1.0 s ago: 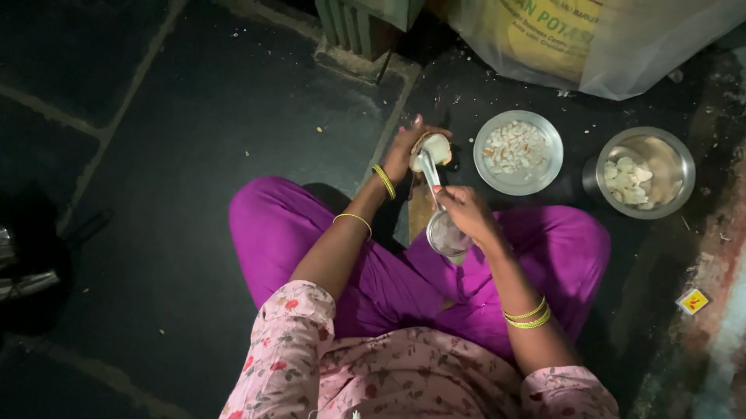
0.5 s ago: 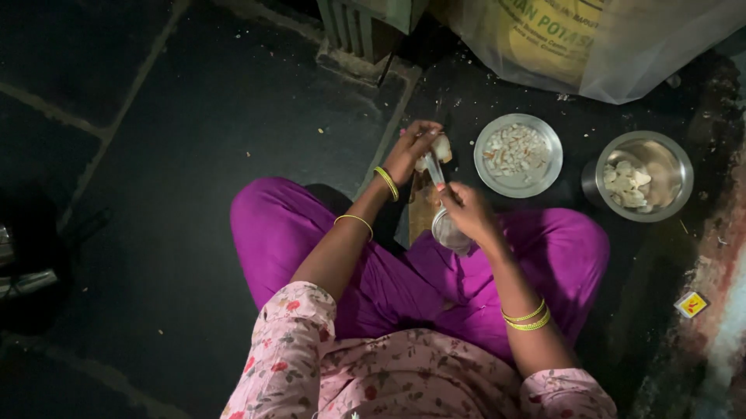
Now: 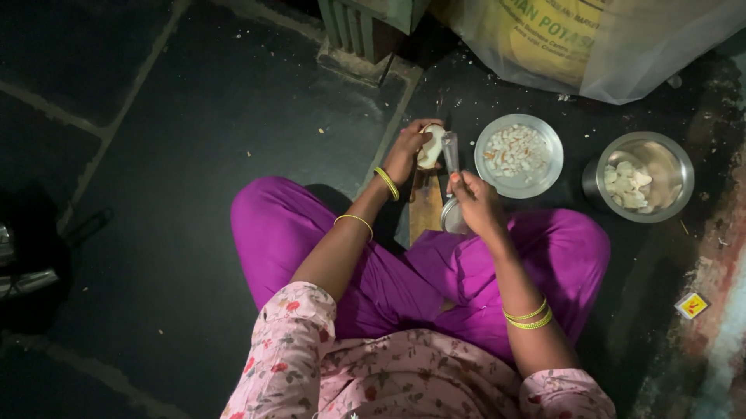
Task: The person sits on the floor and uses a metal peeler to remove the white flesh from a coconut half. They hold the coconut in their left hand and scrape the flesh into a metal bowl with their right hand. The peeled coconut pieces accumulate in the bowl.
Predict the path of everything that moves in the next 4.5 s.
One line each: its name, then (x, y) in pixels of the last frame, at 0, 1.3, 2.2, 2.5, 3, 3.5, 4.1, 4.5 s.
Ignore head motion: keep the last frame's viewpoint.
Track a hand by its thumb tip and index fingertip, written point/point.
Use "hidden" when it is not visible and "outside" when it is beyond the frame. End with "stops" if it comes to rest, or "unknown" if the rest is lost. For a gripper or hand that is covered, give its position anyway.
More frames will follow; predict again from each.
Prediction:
coconut piece with white flesh: (430, 147) (429, 172) (431, 167) (430, 166) (425, 166) (421, 182) (416, 188) (435, 171)
steel tea strainer with handle: (455, 186) (443, 212) (435, 210) (434, 209) (433, 211) (443, 221) (440, 226) (436, 214)
left hand: (427, 134)/(441, 124) (429, 150)/(441, 163) (424, 148)/(441, 154) (424, 143)/(443, 151) (424, 148)/(441, 156) (429, 174)/(442, 170) (433, 182)/(433, 188) (437, 154)/(448, 152)
right hand: (454, 175)/(453, 191) (438, 194)/(441, 210) (430, 189)/(429, 205) (430, 190)/(428, 202) (430, 191)/(430, 212) (434, 202)/(438, 207) (432, 213)/(437, 218) (432, 194)/(431, 212)

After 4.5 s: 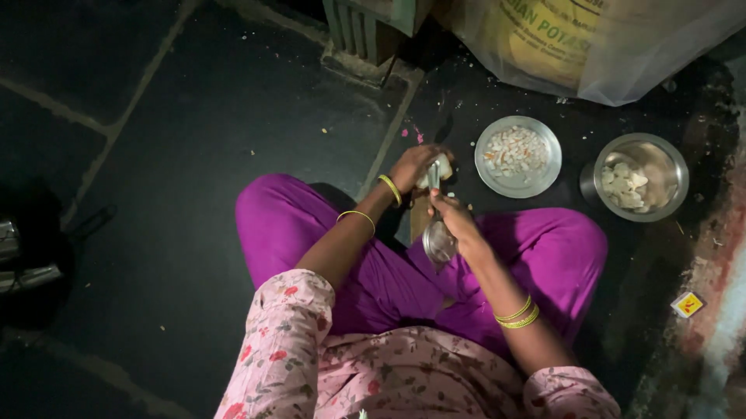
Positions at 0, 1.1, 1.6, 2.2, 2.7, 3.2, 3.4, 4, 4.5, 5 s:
coconut piece with white flesh: (436, 170) (434, 160) (437, 173) (440, 163) (436, 158) (454, 167) (457, 167) (448, 160) (444, 157) (434, 150)
steel tea strainer with handle: (437, 213) (449, 210) (444, 217) (434, 214) (448, 208) (476, 184) (476, 183) (482, 177) (508, 175) (497, 162)
left hand: (438, 153)/(449, 152) (428, 132)/(450, 144) (437, 148)/(453, 162) (429, 137)/(456, 147) (424, 131)/(447, 136) (448, 149)/(465, 157) (455, 154)/(465, 159) (446, 144)/(454, 138) (440, 136)/(450, 135) (416, 128)/(429, 129)
right hand: (433, 194)/(432, 212) (442, 187)/(446, 208) (437, 197)/(441, 210) (434, 187)/(432, 208) (444, 186)/(444, 208) (452, 172)/(472, 180) (459, 176)/(478, 175) (470, 168)/(473, 164) (516, 160)/(513, 155) (493, 160)/(490, 151)

